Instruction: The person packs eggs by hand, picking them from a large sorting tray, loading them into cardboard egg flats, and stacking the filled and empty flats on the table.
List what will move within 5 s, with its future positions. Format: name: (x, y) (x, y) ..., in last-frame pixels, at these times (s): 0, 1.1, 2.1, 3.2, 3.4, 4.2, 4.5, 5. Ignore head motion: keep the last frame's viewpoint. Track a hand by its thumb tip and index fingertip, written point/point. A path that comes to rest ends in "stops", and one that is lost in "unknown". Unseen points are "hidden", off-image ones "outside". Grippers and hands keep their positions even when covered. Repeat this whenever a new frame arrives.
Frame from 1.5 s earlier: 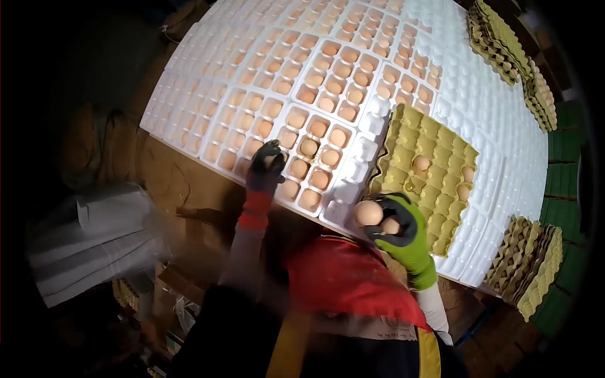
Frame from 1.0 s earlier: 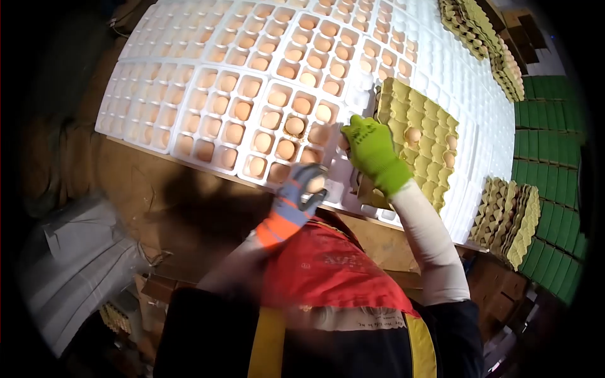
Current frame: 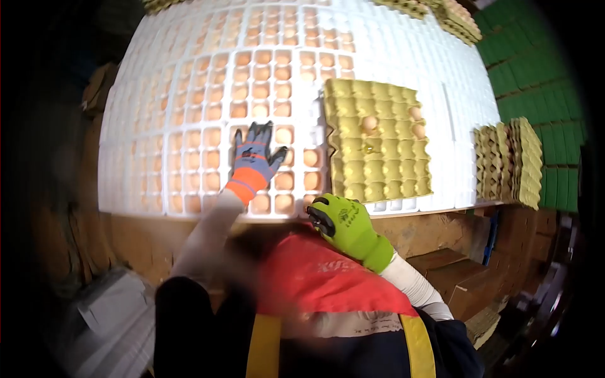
stained yellow-green cardboard egg flat: (376, 140) (376, 140) (369, 129) (196, 127) stops
brown egg: (416, 113) (424, 97) hidden hidden hidden hidden hidden hidden
brown egg: (419, 130) (443, 110) (368, 67) stops
handful of brown eggs: hidden hidden hidden hidden hidden hidden (341, 185) (337, 162)
handful of brown eggs: hidden hidden hidden hidden hidden (393, 183) (367, 182) (379, 160)
left hand: (283, 154)/(269, 125) (422, 106)/(420, 87) (314, 143)/(299, 121) (468, 251)/(485, 236) (467, 256)/(472, 246) (324, 197)/(329, 185) (340, 193)/(339, 176) (336, 160)/(333, 155)
right hand: (321, 220)/(317, 210) (452, 114)/(445, 101) (423, 135)/(424, 123) (485, 238)/(483, 231) (479, 244)/(479, 239) (391, 199)/(394, 170) (367, 191)/(369, 168) (377, 168)/(382, 147)

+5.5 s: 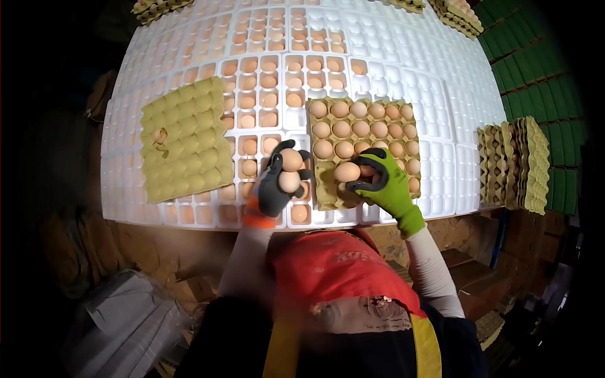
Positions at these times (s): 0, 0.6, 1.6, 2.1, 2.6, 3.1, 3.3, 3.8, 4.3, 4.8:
handful of brown eggs: (290, 170) (318, 138) (363, 43) stops
handful of brown eggs: (353, 172) (407, 147) (389, 52) stops
handful of brown eggs: hidden hidden hidden (376, 112) (378, 112) (361, 106) (353, 114) (332, 87) (338, 98) (379, 71)
handful of brown eggs: hidden hidden hidden (403, 114) (389, 115) (430, 129) (407, 134) (424, 129) (429, 116) (395, 86)
left hand: (278, 154)/(292, 143) (328, 142)/(320, 120) (378, 60)/(382, 48) (380, 114)/(389, 99) (382, 115)/(386, 98) (373, 106)/(367, 91) (357, 118)/(351, 104) (351, 89)/(346, 74) (352, 106)/(344, 87) (388, 74)/(390, 64)
right hand: (355, 182)/(359, 158) (420, 141)/(407, 132) (396, 47)/(394, 40) (411, 118)/(410, 103) (398, 122)/(395, 102) (426, 133)/(424, 117) (415, 141)/(413, 125) (439, 120)/(424, 120) (442, 109)/(431, 108) (401, 78)/(396, 73)

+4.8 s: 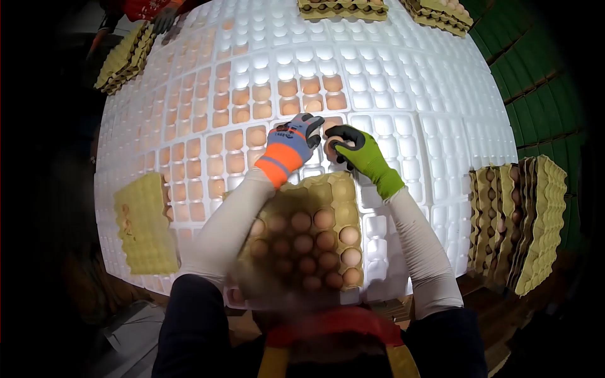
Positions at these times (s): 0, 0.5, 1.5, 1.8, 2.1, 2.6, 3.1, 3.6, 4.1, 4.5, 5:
stained yellow-green cardboard egg flat: (145, 225) (145, 225) (141, 221) (132, 181) (169, 114) (172, 118) stops
yellow-green cardboard egg flat: (301, 236) (301, 236) (301, 236) (301, 236) (301, 236) (301, 236) (320, 240) (397, 215) stops
handful of brown eggs: (310, 132) (302, 146) (302, 146) (302, 146) (302, 146) (302, 146) (302, 146) hidden hidden hidden hidden
cracked brown egg: hidden hidden (305, 251) (305, 251) (305, 251) (305, 251) (305, 251) (305, 251) (382, 227) (325, 208) (176, 132)
handful of brown eggs: hidden hidden hidden hidden hidden hidden hidden (411, 251) (420, 256) (417, 240) (415, 240)
left hand: (317, 137)/(322, 121) (316, 146)/(325, 124) (140, 256)/(138, 250) (132, 224)/(133, 213) (156, 142)/(156, 145) (223, 239)/(216, 224) (259, 251)/(247, 236) (349, 233)/(341, 211) (398, 252)/(401, 234) (333, 238)/(317, 213) (181, 137)/(164, 130)
right hand: (333, 141)/(328, 134) (360, 125)/(364, 112) (365, 205)/(362, 192) (389, 225)/(386, 214) (389, 251)/(389, 238) (360, 246)/(368, 231) (375, 244)/(388, 237) (457, 213)/(457, 207) (430, 273)/(438, 256) (428, 255)/(431, 237) (414, 252)/(414, 233)

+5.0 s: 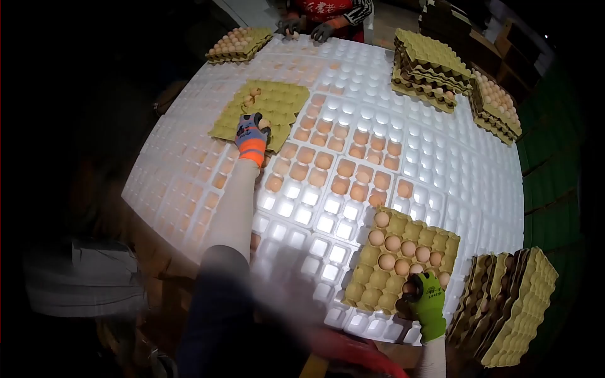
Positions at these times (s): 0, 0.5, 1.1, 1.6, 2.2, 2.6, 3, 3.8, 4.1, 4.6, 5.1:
handful of brown eggs: (410, 289) (410, 288) (409, 270) (419, 275) (314, 197) (302, 204) hidden hidden hidden hidden hidden
handful of brown eggs: hidden (383, 241) (380, 239) (382, 219) (286, 192) (286, 191) hidden hidden hidden hidden hidden
handful of brown eggs: hidden hidden hidden hidden hidden hidden (424, 309) (433, 318) (432, 313) (445, 283) (443, 293)
handful of brown eggs: hidden hidden hidden hidden hidden hidden (418, 272) (420, 274) (427, 295) (417, 277) (405, 258)
left hand: (268, 130)/(258, 117) (367, 262)/(375, 248) (372, 249)/(380, 232) (382, 226)/(390, 206) (287, 197)/(283, 182) (283, 196)/(284, 180) (288, 204)/(300, 191) (416, 280)/(428, 263) (422, 303)/(430, 287) (419, 294)/(426, 285) (387, 250)/(395, 233)
right hand: (407, 295)/(412, 278) (412, 293)/(418, 280) (412, 277)/(416, 259) (426, 273)/(417, 265) (314, 205)/(321, 194) (333, 199)/(333, 191) (336, 195)/(338, 185) (425, 325)/(443, 315) (427, 321)/(441, 308) (440, 299)/(445, 285) (446, 298)/(450, 293)

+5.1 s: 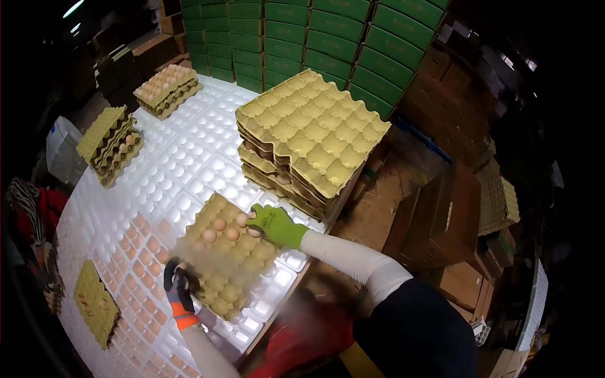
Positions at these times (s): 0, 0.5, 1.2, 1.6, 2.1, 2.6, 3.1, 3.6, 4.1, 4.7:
yellow-green cardboard egg flat: (225, 255) (225, 255) (225, 255) (225, 255) (225, 255) (225, 255) (225, 255) (225, 255) (225, 255) (196, 246)
handful of brown eggs: (250, 225) (255, 229) (170, 333) (159, 352) hidden hidden hidden hidden hidden hidden
handful of brown eggs: (207, 254) (192, 257) (160, 346) (164, 366) hidden hidden hidden hidden hidden hidden
handful of brown eggs: hidden hidden (201, 246) (201, 246) (201, 246) (196, 246) (177, 266) hidden hidden hidden
handful of brown eggs: hidden hidden (227, 237) (227, 237) (225, 240) (243, 220) (221, 223) (162, 278) (185, 316) hidden
left hand: (186, 273)/(177, 260) (194, 263)/(185, 262) (166, 345)/(155, 339) (153, 366)/(148, 357) (182, 349)/(168, 342) (204, 252)/(193, 240) (182, 264)/(170, 262) (185, 307)/(170, 302) (174, 340)/(166, 336) (182, 297)/(168, 291)
right hand: (255, 223)/(253, 217) (262, 234)/(251, 221) (174, 335)/(160, 327) (172, 360)/(162, 356) (218, 246)/(205, 236) (247, 221)/(233, 212) (224, 228)/(210, 218) (163, 278)/(156, 276) (178, 314)/(170, 308) (229, 241)/(222, 210)

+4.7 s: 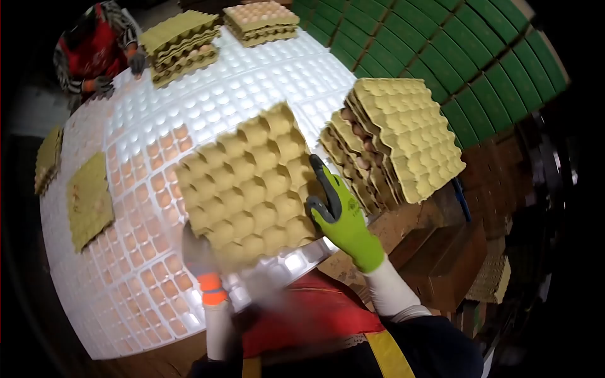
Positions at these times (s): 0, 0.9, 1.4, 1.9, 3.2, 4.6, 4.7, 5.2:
yellow-green cardboard egg flat: (249, 187) (426, 125) (422, 131) (256, 185) (388, 289) (405, 349) stops
stack of empty cardboard egg flats: (411, 135) (411, 135) (413, 137) (258, 197) (388, 289) (403, 348) stops
left hand: (204, 234)/(190, 221) (381, 132)/(374, 135) (382, 145)/(357, 133) (208, 280)/(194, 259) (385, 270)/(384, 268) (371, 289)/(369, 284) (376, 292)/(374, 287) (412, 268)/(411, 268)
right hand: (310, 201)/(317, 167) (450, 187)/(453, 177) (449, 200)/(451, 181) (395, 184)/(381, 162) (399, 329)/(401, 323) (404, 340)/(403, 346) (400, 328)/(401, 331) (398, 265)/(394, 261)

